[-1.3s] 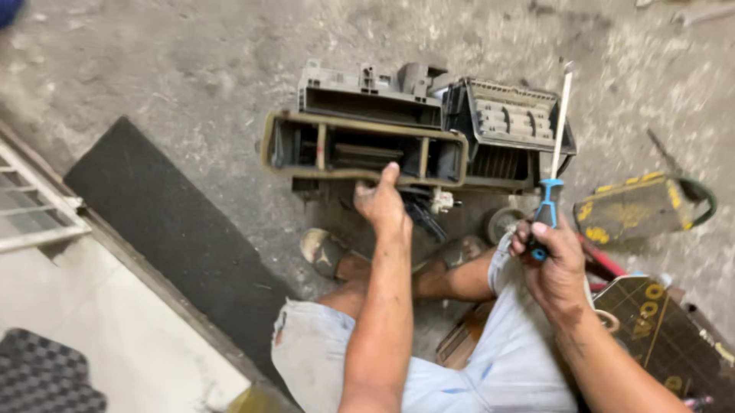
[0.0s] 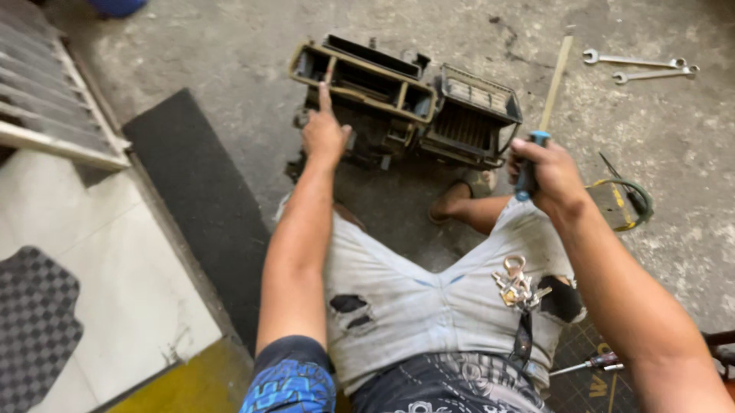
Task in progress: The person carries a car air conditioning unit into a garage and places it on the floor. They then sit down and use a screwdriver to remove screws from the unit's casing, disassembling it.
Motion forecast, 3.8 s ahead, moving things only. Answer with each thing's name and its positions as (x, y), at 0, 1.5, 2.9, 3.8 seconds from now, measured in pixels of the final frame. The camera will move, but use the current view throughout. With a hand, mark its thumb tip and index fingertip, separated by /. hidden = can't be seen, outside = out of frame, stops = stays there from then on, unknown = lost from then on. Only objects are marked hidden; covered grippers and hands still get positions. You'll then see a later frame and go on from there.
black car air conditioning unit: (396, 111) (407, 93) stops
blue-handled screwdriver: (541, 132) (508, 146) (505, 147) (512, 155)
dirty pleated cabin air filter: (462, 128) (472, 102) stops
narrow black plastic filter cover: (457, 154) (471, 142) (460, 136) (470, 133)
left hand: (350, 127)/(316, 79) (359, 112)/(347, 113) (350, 114)/(338, 113) (353, 117)/(340, 115)
right hand: (517, 143)/(520, 148) (504, 124)/(496, 135) (494, 131)/(496, 142) (513, 135)/(502, 143)

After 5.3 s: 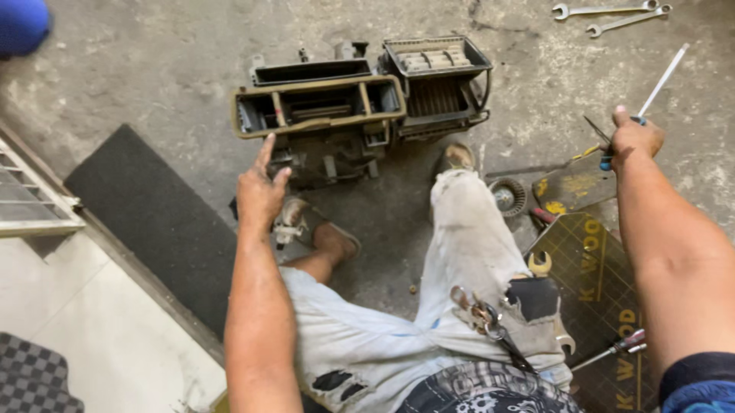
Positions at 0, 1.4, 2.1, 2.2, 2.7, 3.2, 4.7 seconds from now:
black car air conditioning unit: (362, 115) (362, 115) (362, 115) (362, 115) (362, 115) (363, 111) (381, 143)
blue-handled screwdriver: (641, 116) (470, 153) (444, 148) (440, 150) (496, 208) (598, 90) (418, 85)
dirty pleated cabin air filter: (438, 101) (438, 101) (440, 95) (441, 95) (472, 169) (528, 130) (530, 113)
narrow black plastic filter cover: (443, 128) (484, 133) (492, 131) (492, 131) (492, 131) hidden hidden
left hand: (290, 172)/(270, 135) (299, 168)/(282, 165) (302, 164)/(279, 154) (302, 164)/(276, 151) (305, 167)/(288, 151) (297, 180)/(277, 157) (290, 180)/(276, 171)
right hand: (617, 100)/(621, 116) (452, 135)/(457, 144) (441, 119)/(440, 121) (439, 115)/(437, 118) (490, 176)/(489, 177) (575, 79)/(571, 82) (425, 106)/(420, 106)

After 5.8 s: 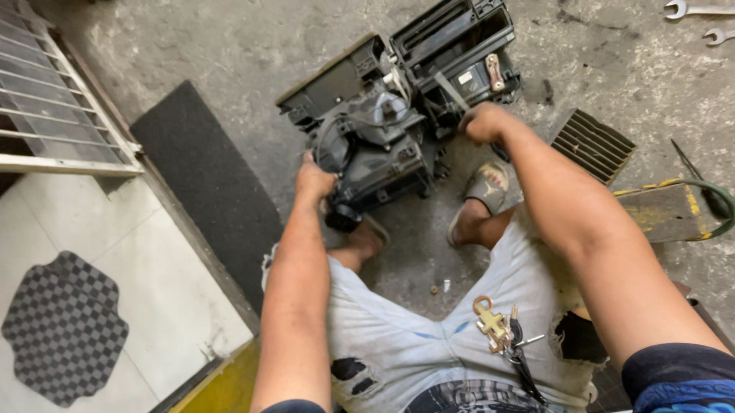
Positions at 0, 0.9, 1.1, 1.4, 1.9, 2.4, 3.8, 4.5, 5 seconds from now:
black car air conditioning unit: (396, 115) (401, 108) (399, 107) (396, 108) (396, 109) (397, 108) (393, 91) (384, 98) (378, 104)
blue-handled screwdriver: (471, 112) (466, 132) (472, 125) (478, 121) (479, 120) (502, 119) (515, 122) (500, 115) (417, 181)
left hand: (335, 175)/(311, 151) (347, 180)/(319, 169) (343, 179)/(311, 165) (340, 171)/(302, 145) (397, 203)/(399, 153) (395, 182)/(417, 151) (339, 113)/(346, 63) (316, 154)/(289, 149) (394, 160)/(384, 166)
right hand: (471, 136)/(456, 132) (466, 147)/(467, 145) (454, 141)/(463, 137) (460, 138)/(468, 137) (463, 132)/(470, 133) (480, 129)/(487, 133) (493, 121)/(496, 130) (485, 103)/(485, 100) (420, 207)/(424, 173)

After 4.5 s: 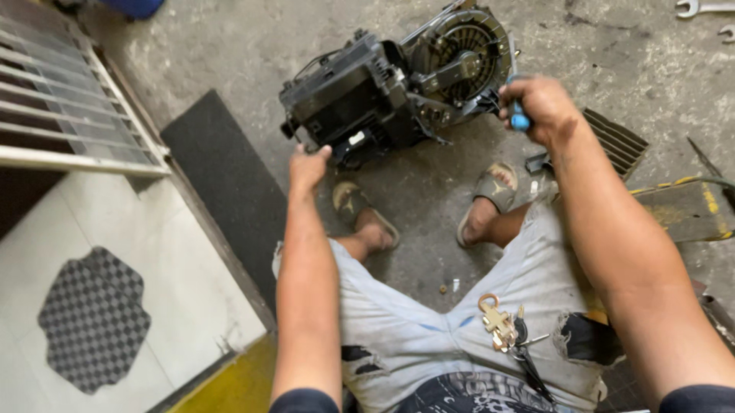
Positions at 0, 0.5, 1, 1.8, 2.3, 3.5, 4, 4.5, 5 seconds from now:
blue-handled screwdriver: (517, 101) (429, 170) (416, 172) (438, 160) (456, 191) (438, 184) stops
left hand: (328, 146)/(303, 142) (407, 153)/(397, 159) (351, 158)/(348, 165) (367, 129)/(364, 150) (386, 140)/(393, 143) (398, 151)/(395, 145) (394, 149)/(391, 142) (394, 149)/(394, 145) (399, 149)/(401, 143)
right hand: (501, 89)/(501, 87) (432, 198)/(437, 162) (424, 189)/(425, 169) (448, 172)/(450, 154) (473, 203)/(471, 191) (451, 197)/(450, 184) (455, 186)/(446, 188) (452, 187)/(455, 179) (449, 195)/(454, 172)

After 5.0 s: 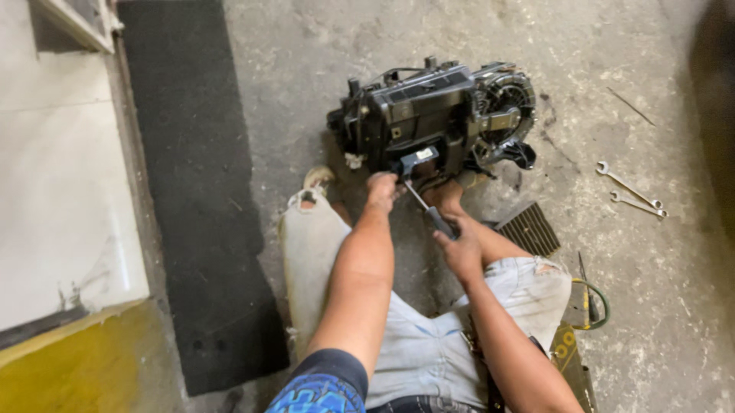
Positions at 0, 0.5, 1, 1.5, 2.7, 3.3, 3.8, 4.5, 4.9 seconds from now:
blue-handled screwdriver: (430, 211) (431, 222) (426, 227) (418, 232) (435, 221) (434, 215) (488, 250) (527, 410) (597, 402)
left hand: (399, 168)/(400, 163) (394, 179)/(394, 176) (396, 175)/(393, 178) (394, 175)/(393, 183) (388, 164)/(400, 168) (396, 163)/(397, 172) (425, 179)/(424, 181) (484, 278)/(477, 270) (430, 166)/(426, 167)
right hand: (436, 226)/(448, 208) (456, 229)/(448, 225) (450, 236)/(439, 234) (432, 236)/(427, 241) (421, 208)/(424, 212) (418, 210)/(425, 202) (464, 244)/(464, 223) (518, 385)/(524, 390) (588, 367)/(581, 375)

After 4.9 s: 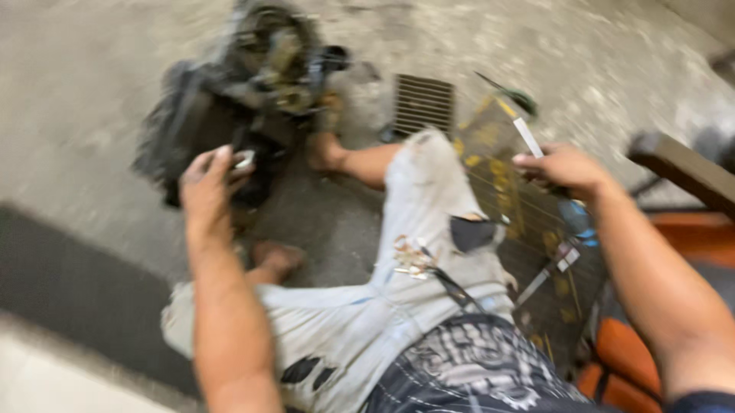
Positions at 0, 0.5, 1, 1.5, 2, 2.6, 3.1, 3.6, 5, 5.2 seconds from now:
blue-handled screwdriver: (551, 178) (316, 127) (247, 168) (255, 174) (255, 172) (255, 167) (245, 165) (243, 165) (250, 171) (249, 177)
left hand: (225, 153)/(230, 153) (229, 105)/(249, 118) (218, 157)/(227, 158) (226, 149)/(226, 157) (227, 150)/(226, 156) (230, 148)/(228, 155) (224, 145)/(230, 151) (215, 144)/(224, 151) (211, 158)/(214, 165) (216, 159)/(217, 164)
right hand: (521, 159)/(526, 167) (329, 167)/(311, 112) (274, 181)/(264, 160) (275, 187)/(267, 168) (274, 183)/(266, 165) (270, 160)/(271, 171) (270, 178)/(252, 157) (263, 171)/(243, 150) (272, 181)/(240, 156) (280, 191)/(252, 165)

